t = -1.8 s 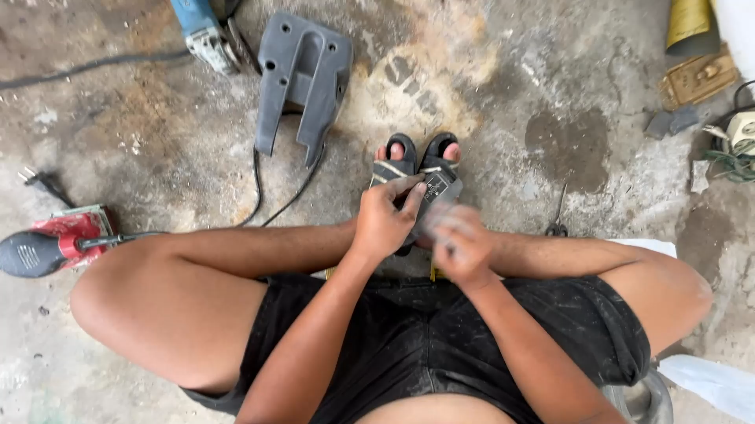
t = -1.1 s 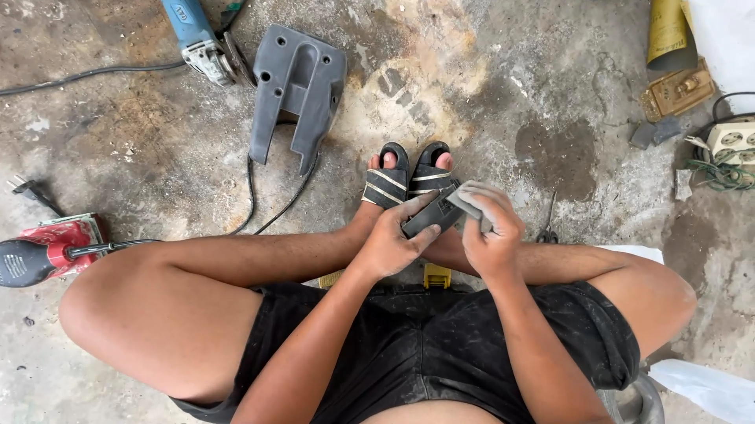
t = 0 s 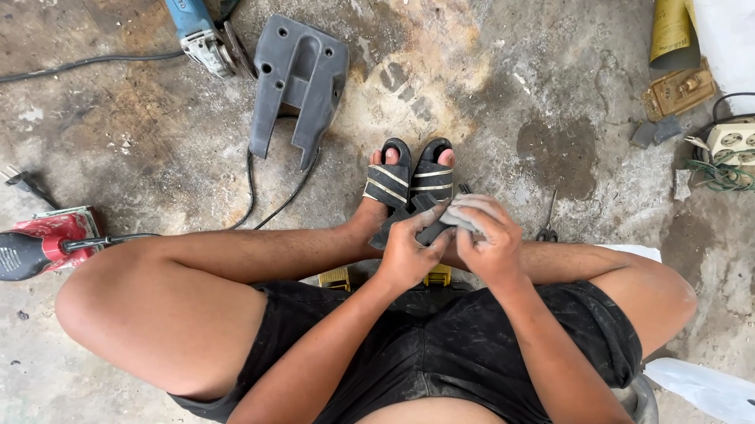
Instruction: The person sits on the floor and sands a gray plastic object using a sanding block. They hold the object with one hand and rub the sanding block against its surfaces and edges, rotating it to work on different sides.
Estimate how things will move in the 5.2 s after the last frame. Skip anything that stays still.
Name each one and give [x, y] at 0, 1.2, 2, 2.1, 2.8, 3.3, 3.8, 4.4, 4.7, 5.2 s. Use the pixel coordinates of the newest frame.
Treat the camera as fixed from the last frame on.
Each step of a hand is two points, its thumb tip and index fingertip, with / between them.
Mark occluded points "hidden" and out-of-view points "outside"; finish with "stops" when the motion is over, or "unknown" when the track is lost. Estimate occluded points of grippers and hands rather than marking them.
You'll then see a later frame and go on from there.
gray plastic cover: [425, 221] [429, 219] [438, 214] [434, 218] [430, 221] [431, 223] [432, 221] [426, 222] [425, 222] [432, 203]
gray folded sanding pad: [460, 217] [460, 215] [495, 192] [475, 198] [450, 210] [456, 207] [457, 202] [450, 217] [445, 224] [519, 191]
left hand: [454, 226]/[448, 195] [458, 223]/[453, 189] [452, 220]/[441, 188] [452, 221]/[442, 188] [450, 220]/[441, 189] [456, 226]/[447, 195] [454, 222]/[445, 191] [444, 233]/[435, 195] [443, 228]/[435, 246] [359, 154]/[394, 167]
right hand: [464, 219]/[451, 211] [467, 217]/[454, 211] [489, 196]/[491, 189] [470, 200]/[465, 195] [460, 214]/[445, 208] [466, 217]/[455, 207] [464, 209]/[454, 197] [457, 221]/[443, 214] [460, 230]/[436, 224] [520, 195]/[527, 184]

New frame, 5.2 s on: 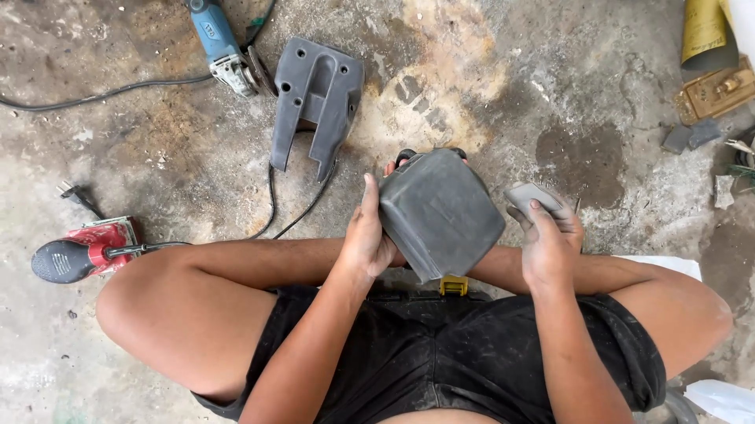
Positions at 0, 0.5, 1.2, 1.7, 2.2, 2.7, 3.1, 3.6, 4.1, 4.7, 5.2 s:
gray plastic cover: [440, 213] [446, 212] [449, 211] [452, 211] [463, 203] [453, 217] [454, 213] [456, 211] stops
gray folded sanding pad: [531, 200] [512, 197] [513, 198] [514, 200] hidden hidden hidden hidden hidden hidden hidden
left hand: [367, 166]/[404, 178] [372, 172]/[394, 165] [449, 204]/[445, 216] [457, 256]/[443, 216] [417, 194]/[421, 184] [452, 240]/[439, 211] [445, 278]/[446, 221] [464, 232]/[450, 214] [463, 257]/[451, 228] [463, 261]/[458, 217] [456, 290]/[462, 208]
right hand: [532, 204]/[539, 193] [508, 200]/[506, 187] [497, 208]/[487, 205] [505, 201]/[494, 203] [514, 194]/[500, 195] [484, 192]/[479, 207] [485, 188]/[481, 203] [488, 188]/[483, 203] [488, 186]/[482, 203] [485, 189]/[481, 207] [491, 191]/[481, 204]

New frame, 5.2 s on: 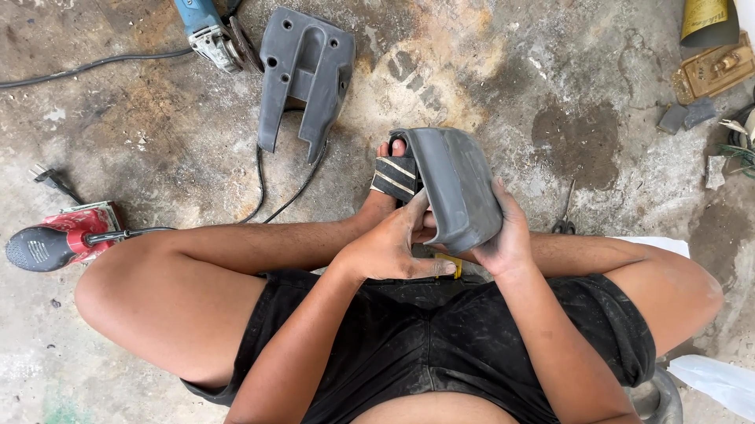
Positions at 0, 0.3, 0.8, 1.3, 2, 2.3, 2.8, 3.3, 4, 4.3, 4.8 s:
gray plastic cover: [455, 188] [463, 182] [471, 176] [463, 179] [432, 193] [424, 193] [473, 218] [449, 189] [418, 175] [411, 175] [410, 177]
gray folded sanding pad: hidden hidden hidden hidden hidden hidden [523, 199] [537, 137] [472, 172] [451, 171] [445, 178]
left hand: [453, 273]/[460, 190] [455, 269]/[454, 215] [453, 234]/[445, 217] [424, 190]/[419, 192] [377, 140]/[394, 173] [363, 143]/[395, 168] [423, 189]/[378, 139] [450, 224]/[408, 203] [428, 200]/[390, 187] [424, 200]/[385, 185] [420, 202]/[374, 173]
right hand: [489, 172]/[479, 186] [512, 162]/[494, 178] [515, 186]/[518, 180] [487, 220]/[515, 194] [465, 235]/[487, 207] [498, 204]/[482, 205] [536, 180]/[527, 186] [542, 146]/[541, 139] [470, 175]/[468, 161] [448, 179]/[439, 165] [439, 183]/[430, 180]

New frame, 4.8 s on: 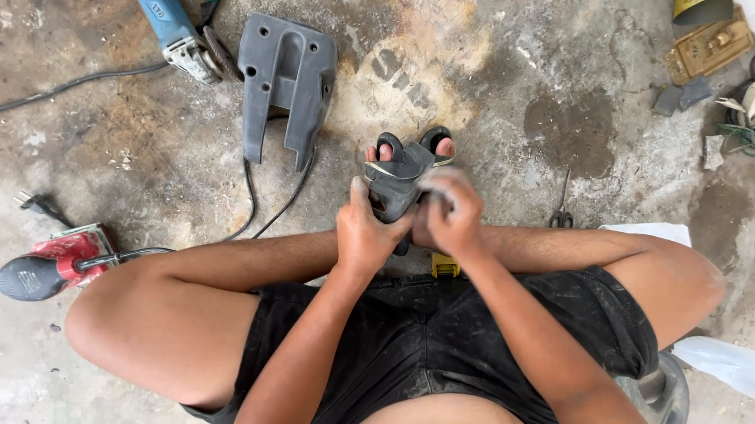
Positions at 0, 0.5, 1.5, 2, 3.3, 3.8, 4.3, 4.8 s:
gray plastic cover: [399, 184] [401, 182] [401, 186] [408, 187] [421, 193] [416, 190] stops
gray folded sanding pad: [434, 183] [438, 180] [445, 173] [453, 180] [459, 184] [453, 209] [440, 207] [442, 198]
left hand: [411, 208]/[362, 181] [418, 204]/[377, 189] [418, 217]/[375, 192] [423, 224]/[388, 193] [432, 229]/[413, 197] [418, 222]/[392, 191] [418, 226]/[393, 197] [425, 220]/[392, 195]
right hand: [429, 188]/[419, 186] [437, 186]/[426, 179] [437, 175]/[431, 162] [442, 189]/[435, 177] [455, 181]/[450, 178] [450, 210]/[441, 200] [439, 210]/[424, 204] [440, 202]/[424, 191]

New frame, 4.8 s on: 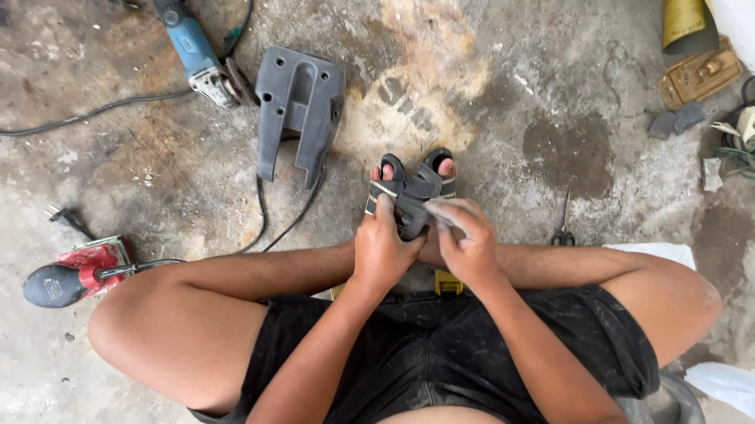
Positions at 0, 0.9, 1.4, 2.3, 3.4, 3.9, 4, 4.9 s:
gray plastic cover: [413, 203] [403, 195] [404, 197] [401, 202] [398, 213] [398, 215] [397, 216] [404, 211]
gray folded sanding pad: [441, 213] [430, 208] [439, 193] [415, 212] [417, 190] [416, 188] [422, 185] [413, 209]
left hand: [426, 236]/[395, 211] [414, 221]/[376, 196] [415, 224]/[369, 191] [378, 183]/[380, 198] [374, 193]/[379, 205] [371, 194]/[378, 224] [368, 190]/[378, 221] [373, 186]/[386, 214]
right hand: [439, 218]/[424, 206] [426, 210]/[414, 196] [437, 193]/[428, 179] [413, 215]/[404, 202] [421, 214]/[413, 184] [420, 218]/[406, 190] [425, 198]/[411, 178] [418, 231]/[399, 202]

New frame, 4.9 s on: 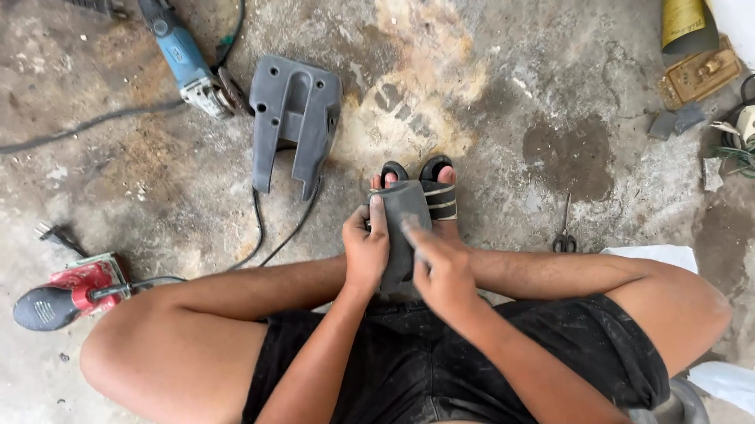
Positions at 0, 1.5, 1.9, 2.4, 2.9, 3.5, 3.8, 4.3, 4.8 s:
gray folded sanding pad: [410, 225] [400, 262] [427, 220] [400, 227] [401, 227] [403, 243] [448, 220] [420, 240] [413, 220]
left hand: [369, 200]/[382, 229] [347, 210]/[362, 235] [354, 208]/[367, 235] [360, 198]/[375, 226] [380, 189]/[383, 207] [381, 191]/[384, 202] [382, 188]/[386, 197] [387, 195]/[389, 210] [381, 196]/[385, 218]
right hand: [416, 247]/[396, 219] [409, 295]/[391, 263] [427, 231]/[418, 225] [411, 248]/[386, 228] [412, 249]/[383, 235] [409, 263]/[384, 255] [457, 222]/[442, 212] [417, 248]/[409, 232] [401, 223]/[401, 224]

